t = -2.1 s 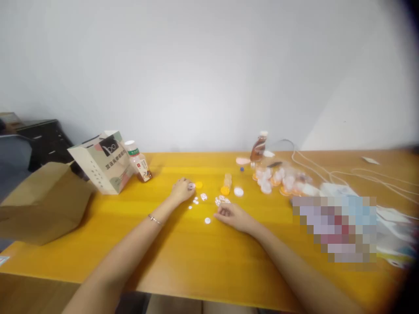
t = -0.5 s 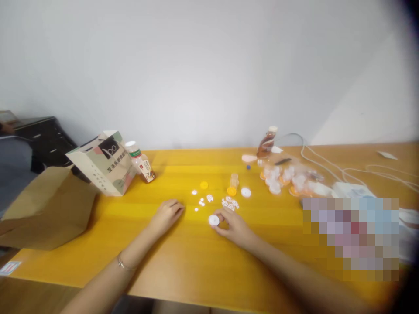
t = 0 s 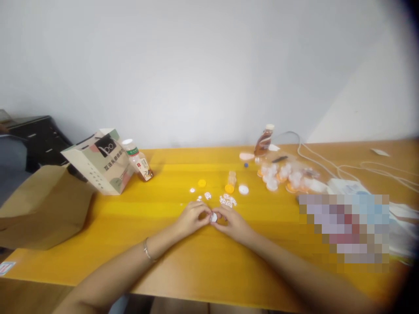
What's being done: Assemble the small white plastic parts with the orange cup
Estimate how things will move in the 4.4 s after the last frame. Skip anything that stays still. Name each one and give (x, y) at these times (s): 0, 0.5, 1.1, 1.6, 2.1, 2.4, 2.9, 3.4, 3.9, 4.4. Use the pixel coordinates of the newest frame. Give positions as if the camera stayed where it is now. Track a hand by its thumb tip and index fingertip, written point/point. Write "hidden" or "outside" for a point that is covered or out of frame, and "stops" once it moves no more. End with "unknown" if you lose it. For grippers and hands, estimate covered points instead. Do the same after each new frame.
white round plastic housing: (213, 217) (213, 218) (213, 217) (213, 217) (212, 216) (213, 215) (212, 216) (213, 215) (217, 208) (215, 211)
tiny white gear: hidden hidden hidden hidden hidden hidden hidden hidden (194, 208) (204, 209)
left hand: (211, 217)/(211, 216) (210, 218)/(212, 217) (206, 221)/(214, 217) (207, 222)/(215, 219) (208, 224)/(214, 222) (211, 218)/(213, 218) (210, 216)/(213, 215) (203, 210)/(207, 206) (195, 208)/(194, 208) (202, 212)/(204, 210)

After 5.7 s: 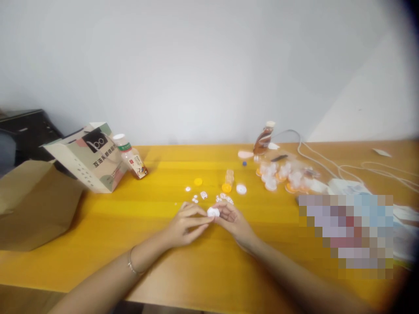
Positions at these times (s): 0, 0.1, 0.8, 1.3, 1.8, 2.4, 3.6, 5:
tiny white gear: hidden hidden (193, 202) (192, 208) (200, 212) stops
tiny white gear: (196, 197) (196, 197) hidden hidden (193, 200) (192, 202) (209, 211) hidden
left hand: (204, 225)/(213, 219) (197, 211)/(204, 206) (192, 203)/(196, 201) (192, 203)/(195, 203) (191, 206)/(193, 205) (190, 206)/(191, 207) (204, 217)/(210, 214) (203, 222)/(215, 209)

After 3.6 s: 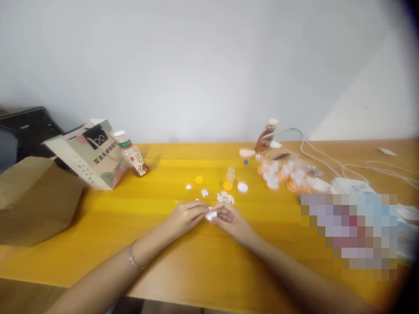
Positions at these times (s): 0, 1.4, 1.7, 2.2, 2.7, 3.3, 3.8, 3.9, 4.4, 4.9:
left hand: (205, 215)/(211, 212) (204, 220)/(216, 207) (206, 209)/(210, 204) (208, 211)/(207, 208) (203, 219)/(208, 217) (203, 219)/(209, 216) (209, 216)/(208, 215) (209, 217)/(209, 214) (207, 216)/(208, 214) (215, 189)/(218, 186)
right hand: (212, 219)/(213, 212) (215, 217)/(216, 209) (213, 217)/(214, 205) (212, 219)/(210, 209) (211, 221)/(214, 217) (213, 220)/(216, 220) (211, 224)/(214, 226) (211, 225)/(213, 227) (211, 223)/(210, 211) (216, 214)/(213, 203)

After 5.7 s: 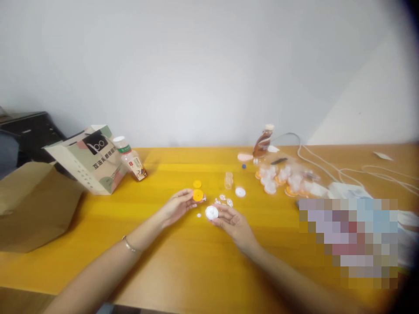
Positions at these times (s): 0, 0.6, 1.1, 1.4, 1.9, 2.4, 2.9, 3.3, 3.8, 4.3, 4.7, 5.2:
orange plastic cup: (198, 195) (205, 207) (208, 214) (208, 214) (206, 216) (209, 214) (208, 229) stops
small white perforated plastic piece: (203, 198) (203, 198) (203, 198) (203, 198) (203, 198) (203, 198) (203, 198) (203, 198) (201, 199) (198, 199) (203, 205) (208, 212)
small white perforated plastic plate: (229, 202) (229, 202) (229, 202) (229, 202) (229, 202) (229, 202) (229, 202) (229, 202) (230, 203) (228, 205) (217, 204) (212, 213)
left hand: (195, 193)/(197, 195) (205, 215)/(206, 200) (212, 221)/(211, 213) (211, 219)/(209, 217) (208, 222)/(209, 210) (208, 224)/(210, 204) (189, 199)/(194, 194) (195, 204)/(201, 199) (197, 202)/(204, 197) (196, 200)/(197, 198) (200, 205)/(207, 203) (205, 212)/(212, 210)
right hand: (214, 219)/(213, 207) (214, 216)/(215, 205) (213, 221)/(210, 209) (214, 223)/(209, 211) (212, 222)/(210, 215) (215, 217)/(213, 210) (211, 226)/(205, 224) (215, 220)/(212, 221) (230, 205)/(228, 204) (231, 207)/(227, 207) (220, 208)/(219, 207) (212, 216)/(211, 213)

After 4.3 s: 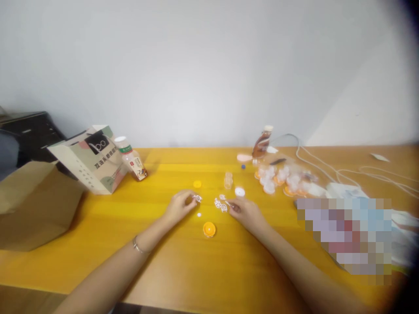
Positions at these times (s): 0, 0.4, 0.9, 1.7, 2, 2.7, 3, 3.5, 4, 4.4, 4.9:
small white perforated plastic piece: (198, 199) (203, 205) (209, 212) (209, 214) (209, 214) (208, 214) (212, 218) (216, 219) hidden hidden hidden
small white perforated plastic plate: (228, 204) (218, 203) (212, 212) (211, 215) (211, 215) (210, 215) (213, 219) (216, 219) (232, 193) stops
left hand: (196, 199)/(197, 198) (200, 205)/(208, 203) (205, 211)/(212, 210) (203, 211)/(213, 208) (203, 211)/(215, 210) (207, 214)/(211, 215) (206, 216)/(213, 217) (205, 222)/(214, 222) (215, 203)/(223, 200) (214, 204)/(215, 203) (220, 210)/(226, 211)
right hand: (231, 207)/(227, 207) (220, 208)/(219, 206) (212, 216)/(211, 213) (212, 216)/(210, 215) (212, 216)/(210, 216) (211, 218)/(211, 220) (214, 216)/(215, 218) (217, 220)/(219, 220) (235, 197)/(237, 198) (232, 199)/(233, 198) (232, 199)/(234, 197)

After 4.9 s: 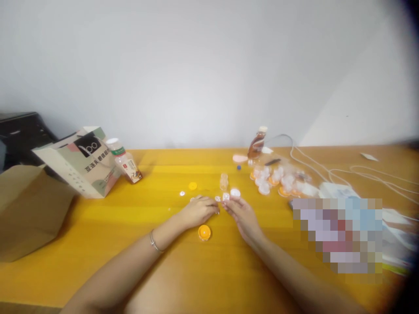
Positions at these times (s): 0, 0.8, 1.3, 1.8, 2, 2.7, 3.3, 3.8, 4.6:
small white perforated plastic plate: (226, 197) (212, 210) (212, 211) (212, 210) (212, 210) (212, 210) (211, 210) (210, 212) (202, 226)
small white perforated plastic plate: (217, 210) (210, 206) (210, 209) (210, 209) (210, 208) (210, 209) (209, 210) (209, 211) (202, 226)
left hand: (216, 212)/(221, 213) (208, 212)/(213, 209) (209, 212)/(214, 209) (208, 209)/(212, 206) (209, 210)/(213, 206) (209, 210)/(211, 205) (210, 212)/(211, 206) (211, 212)/(211, 208) (205, 228)/(206, 228)
right hand: (227, 201)/(229, 199) (215, 214)/(212, 208) (214, 216)/(212, 212) (214, 216)/(213, 213) (214, 215)/(213, 213) (214, 214)/(214, 214) (214, 215)/(214, 214) (213, 215)/(215, 218) (205, 240)/(207, 230)

